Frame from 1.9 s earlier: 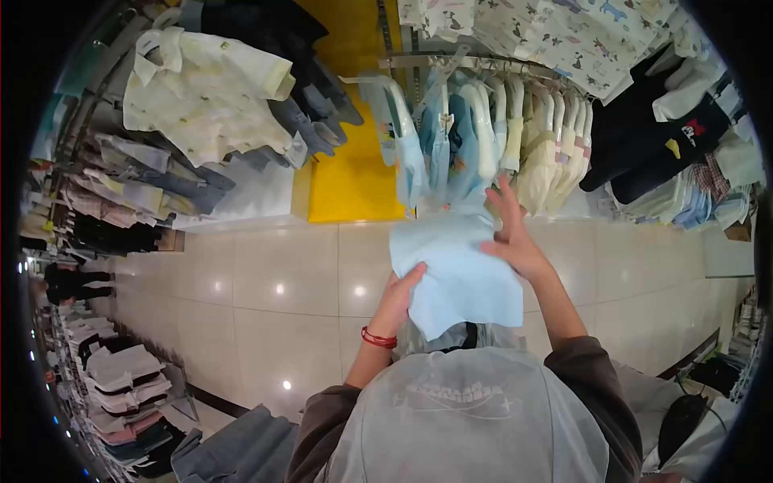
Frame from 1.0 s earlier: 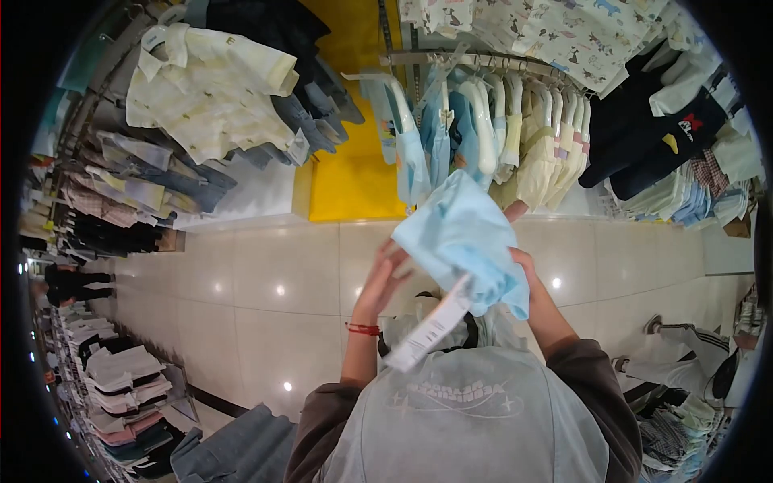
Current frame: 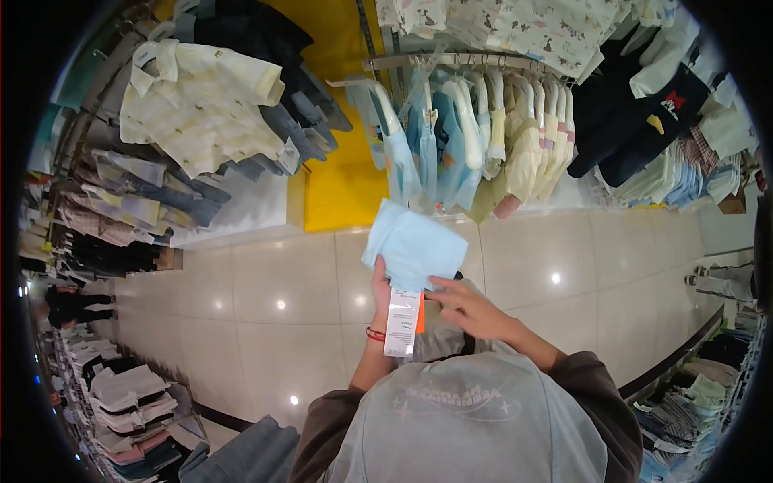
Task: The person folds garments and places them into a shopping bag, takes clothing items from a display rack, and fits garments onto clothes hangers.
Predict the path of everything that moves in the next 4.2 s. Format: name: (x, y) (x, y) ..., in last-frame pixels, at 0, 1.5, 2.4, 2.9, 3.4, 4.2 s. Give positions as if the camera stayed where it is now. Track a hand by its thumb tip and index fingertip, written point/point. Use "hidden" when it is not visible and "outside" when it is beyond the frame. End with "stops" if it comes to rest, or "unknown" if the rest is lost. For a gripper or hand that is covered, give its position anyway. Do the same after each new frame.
folded light blue top with tags: (414, 248) (606, 252) (649, 180) (651, 162) (636, 173) (615, 197)
left hand: (380, 255)/(410, 245) (592, 231)/(585, 228) (635, 153)/(631, 157) (604, 145)/(591, 138) (602, 169)/(611, 155) (596, 190)/(591, 193)
right hand: (444, 314)/(436, 279) (630, 253)/(624, 233) (660, 175)/(657, 175) (658, 154)/(656, 153) (642, 160)/(633, 148) (628, 186)/(613, 167)

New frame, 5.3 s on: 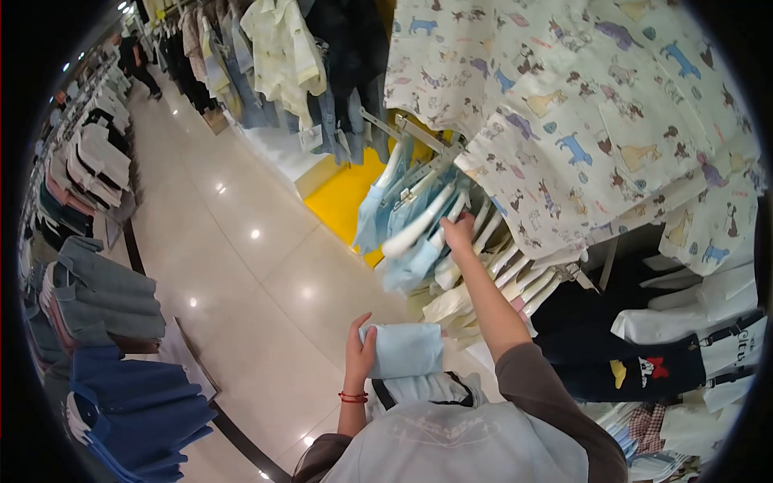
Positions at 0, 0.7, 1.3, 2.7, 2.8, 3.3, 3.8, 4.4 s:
folded light blue top with tags: (405, 350) (417, 342) (464, 361) (584, 473) (587, 478) outside outside outside
left hand: (373, 330)/(369, 315) (391, 321)/(389, 306) (452, 330)/(457, 325) (608, 461)/(601, 464) (608, 467)/(601, 469) outside outside outside
right hand: (439, 218)/(459, 214) (433, 276)/(450, 242) (493, 368)/(490, 328) outside/(579, 477) outside outside outside outside

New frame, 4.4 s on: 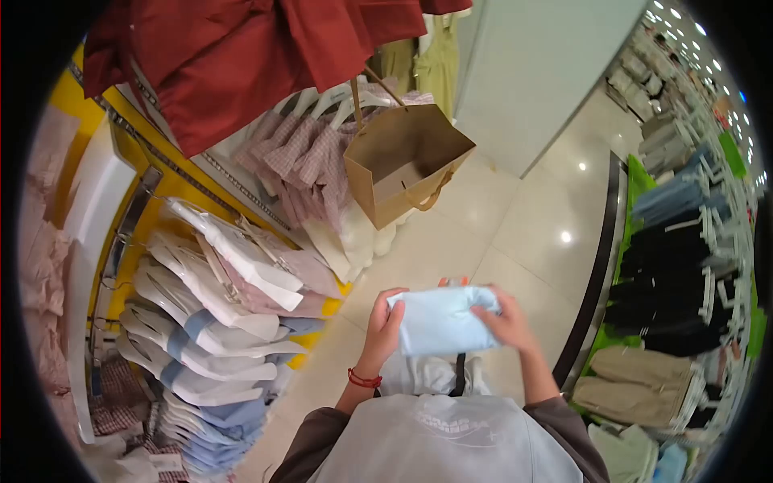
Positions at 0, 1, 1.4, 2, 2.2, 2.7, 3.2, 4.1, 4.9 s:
folded light blue top with tags: (444, 319) (427, 216) (423, 196) (398, 205) (396, 204) (390, 198) (393, 183) hidden hidden
brown paper shopping bag: (406, 163) (436, 152) (432, 156) (416, 162) (417, 160) (413, 156) (399, 164) (322, 277) hidden
left hand: (400, 303)/(405, 292) (409, 199)/(408, 194) (415, 200)/(416, 198) (435, 197)/(434, 192) (437, 200)/(436, 195) (439, 196)/(440, 188) (416, 223)/(413, 217) (360, 464)/(361, 458) outside
right hand: (474, 308)/(474, 295) (383, 180)/(373, 181) (408, 185)/(400, 179) (395, 183)/(392, 186) (402, 176)/(404, 170) (394, 200)/(374, 189) (394, 159)/(384, 156) (327, 420)/(324, 417) outside

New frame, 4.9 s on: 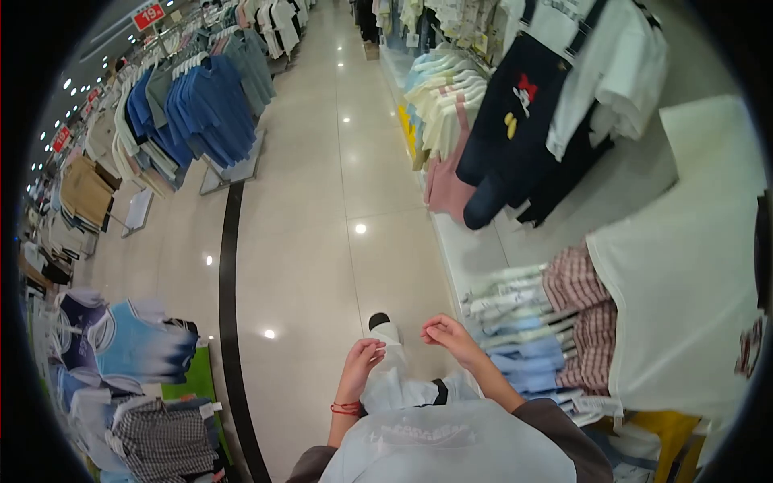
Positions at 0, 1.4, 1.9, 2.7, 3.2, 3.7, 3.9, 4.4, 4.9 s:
left hand: (370, 345)/(377, 343) (407, 59)/(407, 52) (425, 65)/(436, 58) (426, 65)/(437, 57) (426, 67)/(438, 58) (423, 66)/(435, 57) (423, 66)/(435, 58) (421, 64)/(433, 55) (414, 63)/(419, 63)
right hand: (429, 330)/(424, 327) (436, 58)/(447, 63) (441, 63)/(457, 70) (435, 58)/(453, 62) (419, 65)/(432, 66) (415, 65)/(432, 65) (424, 59)/(442, 64) (441, 58)/(456, 65) (444, 66)/(458, 72)

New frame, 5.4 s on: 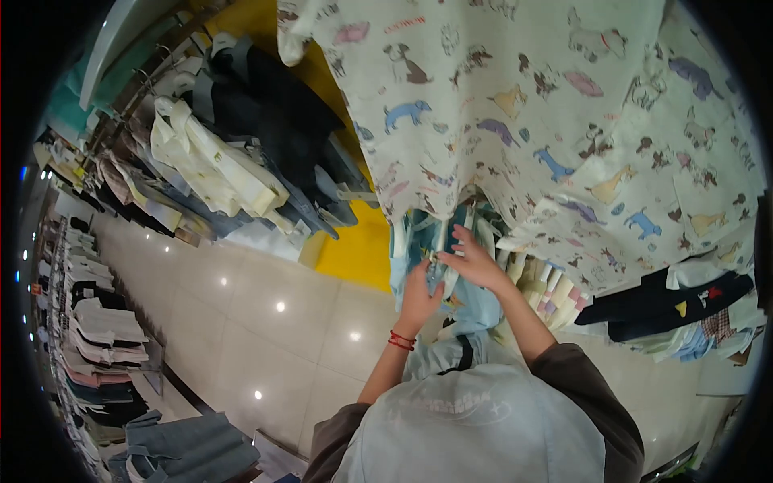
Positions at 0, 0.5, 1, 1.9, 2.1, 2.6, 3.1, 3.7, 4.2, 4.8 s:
light blue shorts: (425, 260) (436, 267) (427, 319) (363, 364) (361, 369) (354, 370) (354, 359) (361, 363) (362, 358) (344, 344)
white clip hanger: (440, 239) (439, 271) (438, 311) (392, 357) (387, 365) (376, 369) (349, 335) (364, 331) (382, 334) (394, 331)
left hand: (441, 282)/(427, 260) (426, 291)/(425, 269) (394, 306)/(384, 264) (387, 364)/(381, 341) (384, 368)/(371, 344) (373, 380)/(368, 348) (308, 324)/(319, 318) (305, 306)/(314, 312) (326, 315)/(332, 309) (338, 311)/(340, 303)
right hand: (443, 256)/(453, 230) (448, 239)/(455, 218) (472, 342)/(469, 324) (359, 362)/(373, 341) (358, 369)/(369, 351) (356, 373)/(370, 355) (424, 376)/(441, 347) (413, 359)/(422, 348) (431, 363)/(443, 352) (426, 366)/(434, 356)

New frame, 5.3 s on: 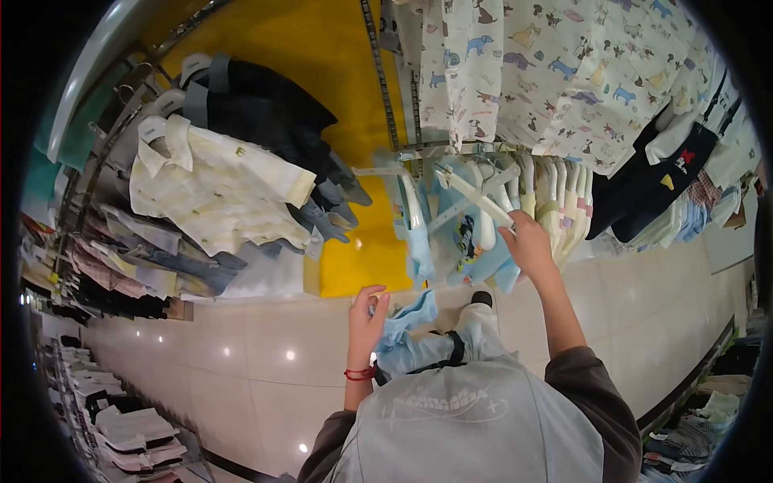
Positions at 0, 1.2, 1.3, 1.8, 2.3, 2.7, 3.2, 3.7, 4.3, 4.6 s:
light blue shorts: (403, 324) (372, 328) (378, 335) (399, 312) (435, 312) (401, 312) (401, 328) (423, 310) (479, 301) (526, 320)
white clip hanger: (476, 197) (449, 192) stops
left hand: (386, 295)/(383, 289) (371, 353)/(351, 326) (380, 371)/(357, 342) (364, 330)/(353, 321) (413, 327)/(404, 312) (373, 301)/(386, 289) (391, 331)/(381, 316) (414, 346)/(411, 321) (455, 314)/(439, 290) (508, 333)/(506, 306)
right hand: (502, 230)/(511, 218) (455, 274)/(451, 238) (425, 304)/(414, 263) (421, 279)/(427, 268) (439, 300)/(449, 282) (408, 347)/(405, 329) (426, 326)/(440, 279) (436, 277)/(425, 252) (509, 295)/(510, 274) (547, 332)/(548, 302)

